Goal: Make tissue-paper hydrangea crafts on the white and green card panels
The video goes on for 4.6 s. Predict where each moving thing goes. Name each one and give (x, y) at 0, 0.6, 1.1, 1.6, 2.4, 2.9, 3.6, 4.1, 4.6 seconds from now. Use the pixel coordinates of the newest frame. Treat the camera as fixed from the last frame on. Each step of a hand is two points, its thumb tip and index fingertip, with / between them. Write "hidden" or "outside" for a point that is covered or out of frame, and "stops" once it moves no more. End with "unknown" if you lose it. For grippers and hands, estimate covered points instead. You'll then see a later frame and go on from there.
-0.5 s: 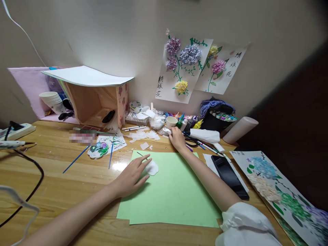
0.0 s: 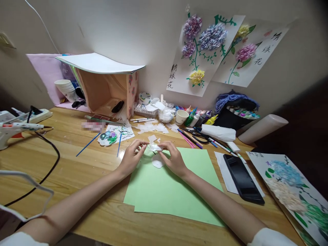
crumpled white tissue wad: (155, 147) (156, 152) (154, 156) (155, 153) (164, 144) (175, 134) (176, 137) stops
left hand: (146, 146)/(150, 145) (151, 156)/(154, 149) (152, 159)/(152, 155) (151, 154)/(150, 156) (136, 135)/(136, 140) (149, 148)/(151, 147) (152, 148)/(150, 149) (147, 144)/(148, 149) (148, 145)/(149, 152)
right hand: (160, 152)/(158, 146) (162, 154)/(159, 151) (160, 157)/(157, 156) (160, 156)/(158, 154) (168, 146)/(167, 143) (175, 139)/(172, 132) (169, 143)/(167, 147) (165, 149)/(166, 145) (163, 158)/(159, 155)

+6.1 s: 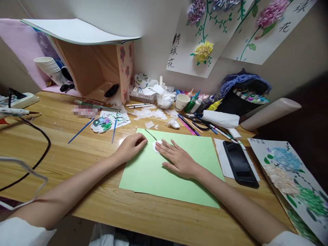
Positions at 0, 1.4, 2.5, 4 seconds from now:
left hand: (147, 141)/(147, 144) (156, 169)/(163, 146) unknown
right hand: (163, 164)/(155, 146) (169, 156)/(160, 147) (166, 155)/(161, 139) (164, 161)/(157, 145)

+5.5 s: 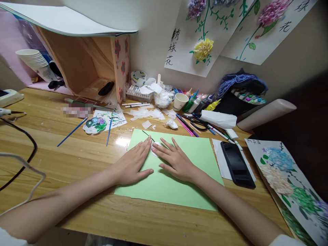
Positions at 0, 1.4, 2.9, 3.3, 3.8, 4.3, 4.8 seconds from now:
right hand: (159, 166)/(151, 150) (161, 156)/(157, 140) (133, 143)/(134, 124) (136, 137)/(136, 121) (158, 167)/(161, 145) (163, 164)/(157, 150) (163, 166)/(156, 158)

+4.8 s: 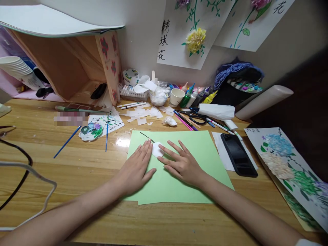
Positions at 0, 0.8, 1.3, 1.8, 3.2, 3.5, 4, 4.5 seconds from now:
crumpled white tissue wad: (171, 122) (171, 122) (171, 122) (171, 122) (171, 122) (171, 122) (166, 119) (151, 141)
green card with white flower base and stem: (178, 164) (170, 155) stops
left hand: (156, 169)/(155, 145) (148, 156)/(147, 137) (154, 168)/(156, 150) (156, 147)/(154, 133) (148, 142)/(147, 130) (149, 140)/(146, 129) (143, 135)/(146, 129) (147, 140)/(149, 136)
right hand: (166, 166)/(157, 159) (160, 151)/(151, 146) (165, 143)/(156, 139) (167, 140)/(158, 137) (156, 154)/(148, 141) (168, 130)/(165, 120) (166, 125)/(164, 121) (157, 141)/(153, 138)

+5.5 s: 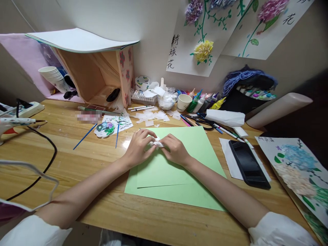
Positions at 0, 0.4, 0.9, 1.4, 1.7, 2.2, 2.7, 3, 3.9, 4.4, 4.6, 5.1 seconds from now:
crumpled white tissue wad: (157, 143) (158, 143) (183, 117) (181, 122) stops
left hand: (155, 145)/(156, 144) (157, 141)/(154, 144) (150, 136)/(155, 136) (155, 145)/(159, 144) (153, 144)/(157, 142) (144, 140)/(151, 134) (146, 140)/(152, 134) (149, 140)/(152, 133) (151, 139)/(151, 131) (158, 153)/(164, 141) (161, 159)/(164, 141) (161, 163)/(166, 142)
right hand: (161, 146)/(157, 147) (163, 146)/(159, 146) (182, 121)/(180, 120) (174, 132)/(169, 125) (163, 148)/(155, 145) (158, 155)/(150, 144) (157, 154)/(150, 144) (158, 153)/(150, 142) (160, 151)/(151, 145) (179, 130)/(171, 121) stops

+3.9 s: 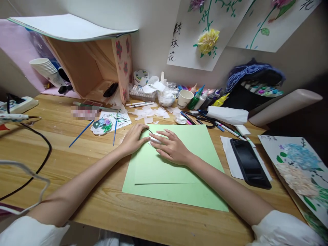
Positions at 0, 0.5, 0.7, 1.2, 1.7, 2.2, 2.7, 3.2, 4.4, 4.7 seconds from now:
left hand: (150, 137)/(150, 128) (157, 151)/(163, 139) (160, 158)/(164, 139) (160, 161)/(165, 140) (158, 159)/(157, 134) (157, 154)/(152, 132) (156, 154)/(151, 131) (156, 154)/(150, 131) (157, 160)/(160, 140) (160, 163)/(164, 140)
right hand: (158, 150)/(150, 143) (179, 128)/(171, 119) (179, 127)/(170, 118) (179, 126)/(170, 119) (161, 142)/(157, 134) (159, 147)/(151, 136) (158, 152)/(149, 142) (157, 156)/(147, 145) (174, 139)/(162, 133) (175, 136)/(162, 131)

